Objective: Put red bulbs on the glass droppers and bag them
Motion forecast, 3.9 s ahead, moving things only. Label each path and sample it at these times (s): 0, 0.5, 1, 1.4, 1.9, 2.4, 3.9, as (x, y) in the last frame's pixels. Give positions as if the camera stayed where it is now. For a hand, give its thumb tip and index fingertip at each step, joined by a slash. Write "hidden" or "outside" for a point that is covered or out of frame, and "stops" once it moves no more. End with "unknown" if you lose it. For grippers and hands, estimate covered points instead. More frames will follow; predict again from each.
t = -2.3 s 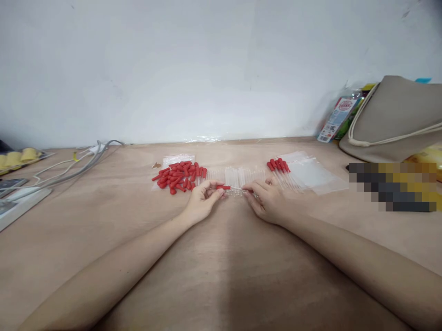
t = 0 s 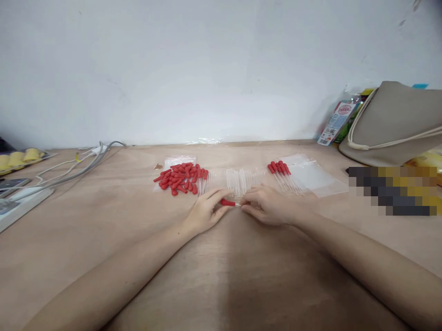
red rubber bulb: (227, 202) (279, 162) hidden hidden hidden hidden hidden
clear glass dropper tube: (242, 206) (291, 173) hidden hidden hidden hidden hidden
red rubber bulb: hidden hidden hidden hidden (191, 186) (214, 180) (227, 205)
clear glass dropper tube: hidden hidden hidden hidden (264, 178) (260, 179) (242, 202)
left hand: (229, 205)/(234, 193) (231, 211)/(234, 209) (232, 210)/(234, 210) (208, 185)/(207, 186) (195, 191)/(197, 190) (211, 186)/(211, 181) (234, 207)/(234, 207)
right hand: (245, 204)/(243, 209) (280, 170)/(288, 178) (262, 179)/(272, 188) (261, 178)/(269, 190) (263, 179)/(268, 186) (256, 182)/(260, 183) (247, 201)/(244, 204)

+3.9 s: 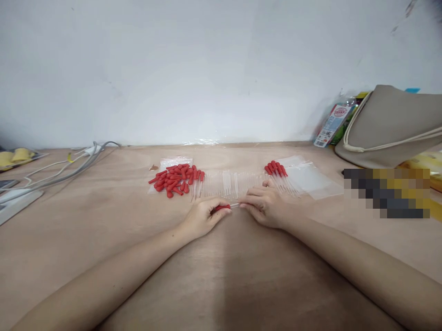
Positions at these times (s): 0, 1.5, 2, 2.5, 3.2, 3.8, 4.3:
red rubber bulb: (223, 208) (260, 164) (266, 170) (265, 171) hidden hidden hidden
clear glass dropper tube: (238, 205) (271, 175) (274, 183) (273, 186) hidden hidden hidden
clear glass dropper tube: hidden hidden hidden hidden (262, 179) (242, 188) (241, 190)
left hand: (230, 210)/(231, 209) (226, 209)/(229, 197) (227, 210)/(229, 204) (227, 210)/(229, 207) (205, 181)/(204, 182) (200, 169)/(190, 164) (204, 158)/(201, 157)
right hand: (243, 204)/(240, 206) (268, 173)/(268, 177) (272, 177)/(269, 178) (277, 184)/(278, 190) (262, 178)/(266, 180) (246, 193)/(244, 190) (246, 195)/(243, 193)

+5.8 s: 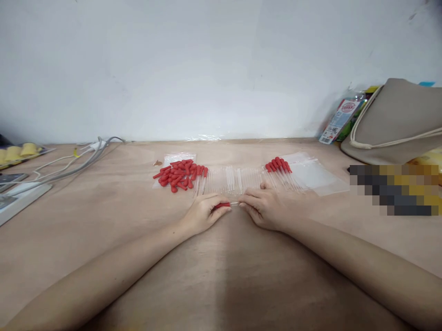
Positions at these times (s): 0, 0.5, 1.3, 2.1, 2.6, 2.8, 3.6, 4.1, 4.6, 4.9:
red rubber bulb: (223, 205) (225, 207) (273, 164) hidden hidden hidden hidden hidden hidden hidden
clear glass dropper tube: (238, 203) (238, 207) (283, 177) hidden hidden hidden hidden hidden hidden hidden
red rubber bulb: hidden hidden hidden hidden (183, 163) (179, 162) (220, 195) (223, 202) stops
clear glass dropper tube: hidden hidden hidden hidden (268, 176) (265, 172) (238, 195) (238, 201) stops
left hand: (231, 208)/(232, 207) (230, 210)/(232, 207) (227, 208)/(231, 194) (206, 179)/(203, 182) (190, 164)/(186, 167) (188, 160)/(181, 163) (226, 199)/(224, 198) (227, 203)/(228, 203) (229, 207)/(229, 206) (230, 208)/(230, 206)
right hand: (244, 203)/(241, 205) (240, 205)/(240, 209) (276, 171)/(282, 181) (265, 177)/(274, 188) (267, 174)/(273, 183) (265, 173)/(270, 179) (242, 199)/(240, 198) (243, 201)/(241, 205) (244, 203)/(244, 208) (242, 204)/(248, 212)

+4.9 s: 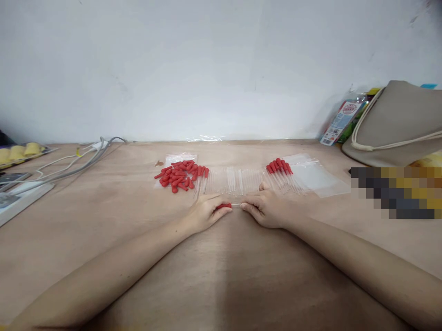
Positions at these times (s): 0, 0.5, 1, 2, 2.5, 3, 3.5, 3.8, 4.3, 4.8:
red rubber bulb: (225, 206) (225, 207) (247, 173) (267, 167) stops
clear glass dropper tube: (240, 205) (239, 206) (261, 183) (275, 180) hidden hidden hidden hidden hidden hidden
red rubber bulb: hidden hidden hidden hidden hidden (184, 182) (175, 166) (223, 186) (225, 188) (222, 194)
clear glass dropper tube: hidden hidden hidden hidden hidden (261, 176) (259, 177) (244, 185) (241, 189) (238, 197)
left hand: (231, 209)/(231, 207) (232, 210)/(233, 207) (228, 202)/(227, 183) (228, 204)/(232, 195) (229, 204)/(232, 197) (195, 187)/(192, 183) (189, 169)/(189, 169) (219, 187)/(219, 183) (225, 193)/(222, 189) (229, 198)/(228, 193)
right hand: (243, 205)/(248, 213) (238, 205)/(241, 213) (260, 184)/(263, 191) (267, 176)/(272, 182) (265, 177)/(271, 187) (260, 177)/(263, 180) (259, 180)/(257, 179) (251, 192)/(244, 188) (248, 195)/(243, 192) (244, 204)/(237, 201)

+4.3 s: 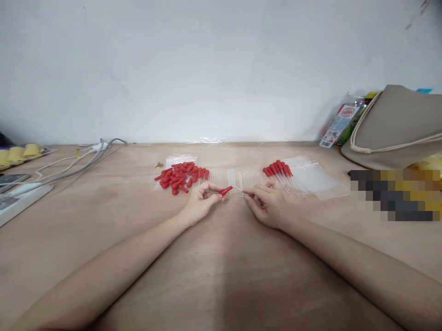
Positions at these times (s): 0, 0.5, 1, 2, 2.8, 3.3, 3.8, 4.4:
red rubber bulb: (226, 190) (222, 196) (225, 201) (225, 204) (273, 161) (275, 167) hidden hidden
clear glass dropper tube: (242, 191) (238, 199) (240, 200) (240, 204) (284, 174) (284, 181) hidden hidden
left hand: (225, 195)/(222, 191) (230, 200)/(228, 195) (231, 206)/(233, 202) (233, 209)/(234, 205) (230, 207)/(233, 191) (230, 208)/(234, 200) (229, 206)/(233, 201) (193, 170)/(196, 167)
right hand: (249, 198)/(243, 194) (245, 206)/(238, 203) (251, 201)/(240, 203) (242, 203)/(247, 212) (277, 170)/(281, 178) (277, 177)/(282, 186) (268, 183)/(273, 187) (261, 180)/(263, 184)

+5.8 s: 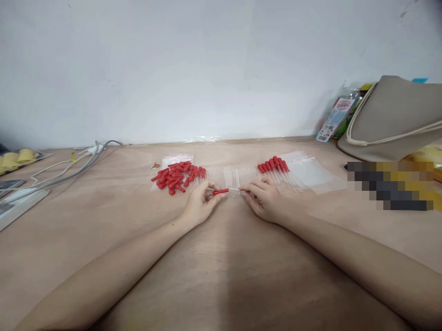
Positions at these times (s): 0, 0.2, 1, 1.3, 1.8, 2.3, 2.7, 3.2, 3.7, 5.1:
red rubber bulb: (220, 191) (220, 192) (223, 202) (223, 204) (222, 203) (267, 162) (265, 165) hidden hidden hidden
clear glass dropper tube: (239, 190) (238, 193) (238, 200) (238, 203) (237, 202) (277, 174) (273, 178) hidden hidden hidden
red rubber bulb: hidden hidden hidden hidden hidden hidden hidden hidden (179, 167) (219, 195)
clear glass dropper tube: hidden hidden hidden hidden hidden hidden hidden hidden (258, 185) (236, 195)
left hand: (225, 195)/(219, 190) (225, 196)/(225, 189) (229, 205)/(230, 203) (230, 207)/(230, 205) (229, 206)/(231, 201) (212, 194)/(213, 186) (213, 195)/(213, 191) (201, 182)/(200, 181) (186, 166)/(183, 164) (223, 199)/(224, 196)
right hand: (245, 194)/(239, 192) (243, 197)/(238, 195) (243, 201)/(238, 202) (240, 202)/(239, 207) (235, 202)/(236, 208) (273, 169)/(278, 178) (268, 172)/(272, 180) (261, 179)/(267, 188) (259, 183)/(267, 192) (243, 199)/(238, 197)

